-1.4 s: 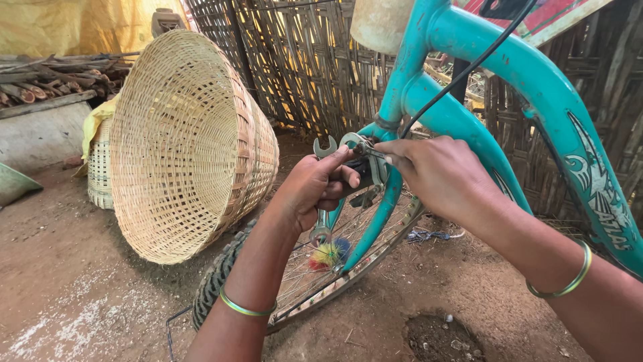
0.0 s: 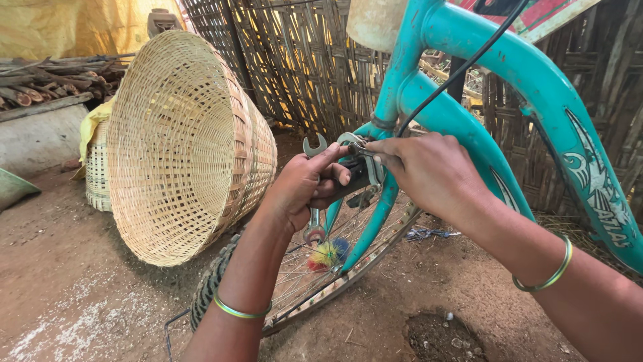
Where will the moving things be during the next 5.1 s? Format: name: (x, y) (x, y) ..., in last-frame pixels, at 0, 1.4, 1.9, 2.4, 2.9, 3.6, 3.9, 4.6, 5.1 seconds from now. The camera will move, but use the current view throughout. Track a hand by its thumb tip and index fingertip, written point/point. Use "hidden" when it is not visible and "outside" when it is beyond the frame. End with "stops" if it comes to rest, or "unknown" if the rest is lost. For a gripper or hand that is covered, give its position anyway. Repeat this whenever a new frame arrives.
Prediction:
small silver wrench: (379, 155) (385, 158) (374, 224) (390, 162) (382, 163) (389, 184) (393, 162) (382, 160) (366, 184)
left hand: (333, 144)/(350, 151) (336, 145)/(351, 150) (331, 142)/(346, 150) (337, 144)/(343, 177) (334, 144)/(349, 151) (337, 145)/(348, 155) (336, 150)/(350, 156) (336, 147)/(349, 153) (344, 143)/(345, 179)
right hand: (380, 155)/(366, 141) (405, 167)/(386, 144) (394, 244)/(366, 200) (404, 171)/(385, 148) (388, 168)/(368, 145) (395, 202)/(382, 154) (402, 168)/(383, 147) (391, 160)/(374, 147) (377, 216)/(364, 159)

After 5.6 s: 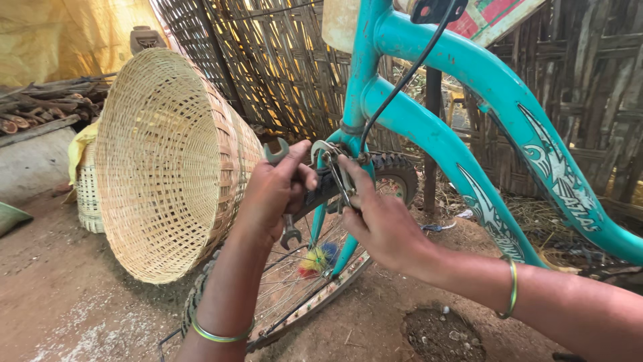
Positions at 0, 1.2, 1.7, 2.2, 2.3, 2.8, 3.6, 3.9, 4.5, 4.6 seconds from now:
large double open-end wrench: (284, 196) (290, 203) (298, 202) (291, 202) (292, 200) (293, 203) (286, 200) stops
small silver wrench: (342, 184) (351, 159) (345, 186) (365, 174) (370, 163) (353, 167) (360, 179) (353, 173) (346, 172) (344, 174)
left hand: (302, 143)/(305, 172) (310, 155)/(324, 161) (314, 154)/(319, 192) (308, 156)/(321, 168) (310, 153)/(325, 162) (311, 153)/(312, 189) (304, 153)/(318, 158) (307, 158)/(322, 161) (305, 158)/(321, 161) (309, 154)/(316, 182)
right hand: (349, 213)/(353, 157) (357, 160)/(336, 141) (356, 219)/(346, 160) (380, 187)/(363, 151) (375, 172)/(356, 135) (355, 172)/(341, 155) (382, 197)/(362, 165) (358, 174)/(341, 153) (358, 175)/(344, 160) (363, 176)/(343, 157)

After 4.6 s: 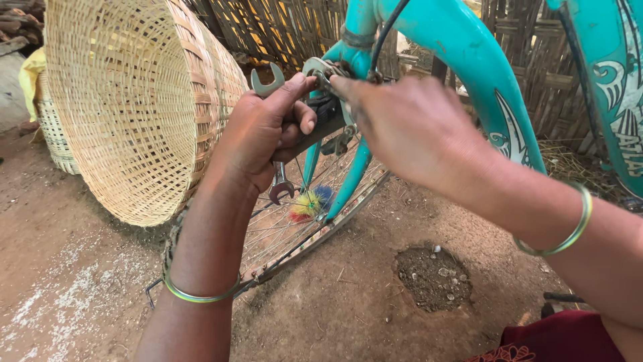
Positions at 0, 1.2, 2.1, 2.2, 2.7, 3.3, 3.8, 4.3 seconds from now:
large double open-end wrench: (275, 136) (275, 138) (271, 132) (267, 131) (272, 138) (273, 136) (258, 128) (249, 132)
small silver wrench: (347, 103) (362, 93) (349, 196) (360, 138) (361, 93) (361, 91) (352, 115) (334, 140)
left hand: (302, 72)/(311, 113) (300, 73)/(318, 78) (297, 63)/(304, 94) (292, 65)/(300, 90) (297, 75)/(318, 77) (299, 72)/(319, 75) (286, 63)/(303, 65) (274, 66)/(294, 64)
right hand: (371, 104)/(345, 80) (371, 99)/(352, 77) (375, 206)/(328, 155) (389, 165)/(356, 110) (374, 104)/(353, 78) (365, 96)/(347, 73) (367, 148)/(347, 84) (336, 168)/(333, 101)

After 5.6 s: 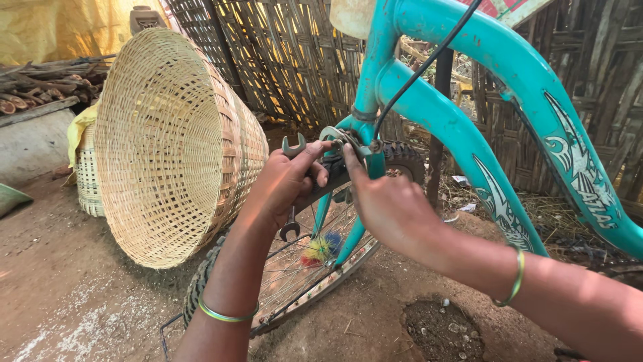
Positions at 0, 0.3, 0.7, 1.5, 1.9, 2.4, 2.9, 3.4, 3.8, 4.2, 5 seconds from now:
small silver wrench: (358, 170) (354, 172) (376, 159) (363, 156) (354, 173) (364, 173) (365, 156) (364, 154) (356, 170) (352, 186) (366, 154)
left hand: (318, 143)/(332, 145) (318, 144)/(331, 145) (317, 143)/(330, 144) (321, 146)/(335, 146) (312, 143)/(325, 142) (312, 139)/(326, 139) (325, 142)/(333, 163) (323, 144)/(337, 148) (316, 143)/(329, 144) (315, 141)/(329, 140) (325, 144)/(329, 168)
right hand: (367, 192)/(354, 143) (360, 207)/(360, 149) (387, 173)/(374, 140) (368, 159)/(350, 140) (367, 205)/(351, 147) (363, 189)/(351, 146) (373, 164)/(364, 147) (368, 160)/(359, 145) (367, 203)/(354, 152) (376, 202)/(351, 164) (365, 159)/(356, 143)

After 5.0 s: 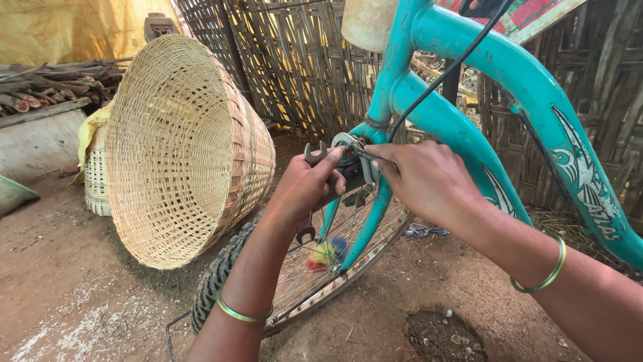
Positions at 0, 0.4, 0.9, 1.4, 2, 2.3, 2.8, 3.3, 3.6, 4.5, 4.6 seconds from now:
small silver wrench: (380, 160) (372, 174) (367, 186) (381, 157) (373, 170) (373, 174) (395, 153) (379, 158) (377, 167) (382, 160) (380, 158)
left hand: (340, 149)/(342, 172) (331, 148)/(342, 150) (325, 147)/(337, 147) (339, 147)/(342, 170) (334, 147)/(345, 153) (334, 145)/(344, 154) (337, 148)/(336, 185) (337, 151)/(348, 155) (336, 150)/(348, 148) (340, 148)/(343, 170) (339, 147)/(344, 168)
right hand: (379, 164)/(370, 149) (380, 192)/(371, 150) (384, 199)/(373, 186) (381, 162)/(374, 146) (381, 175)/(367, 148) (385, 196)/(368, 149) (398, 159)/(385, 138) (381, 162)/(371, 149) (381, 168)/(369, 152) (388, 166)/(374, 146) (384, 164)/(374, 148)

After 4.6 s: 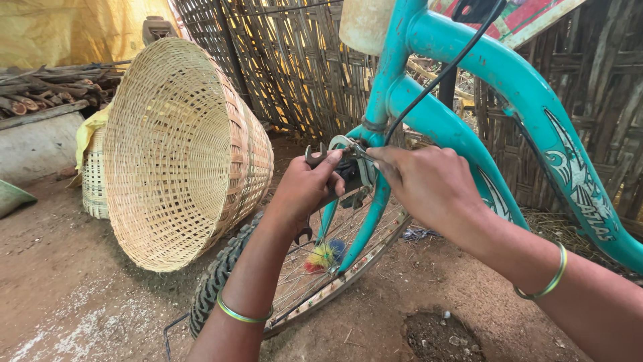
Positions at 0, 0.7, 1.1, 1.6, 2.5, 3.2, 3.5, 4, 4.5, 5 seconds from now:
small silver wrench: (378, 162) (369, 204) (379, 167) (374, 166) (376, 164) (368, 198) (377, 168) (374, 162) (377, 189) (376, 163)
left hand: (337, 151)/(342, 171) (333, 151)/(344, 154) (338, 152)/(345, 169) (337, 153)/(348, 148) (337, 153)/(345, 170) (333, 154)/(341, 152) (333, 156)/(343, 159) (336, 151)/(347, 149) (333, 150)/(343, 150) (333, 155)/(344, 156)
right hand: (382, 168)/(372, 151) (371, 198)/(362, 191) (383, 173)/(372, 156) (379, 168)/(365, 154) (381, 167)/(367, 151) (373, 194)/(357, 184) (380, 171)/(370, 157) (376, 165)/(365, 153) (378, 183)/(369, 178) (379, 166)/(369, 155)

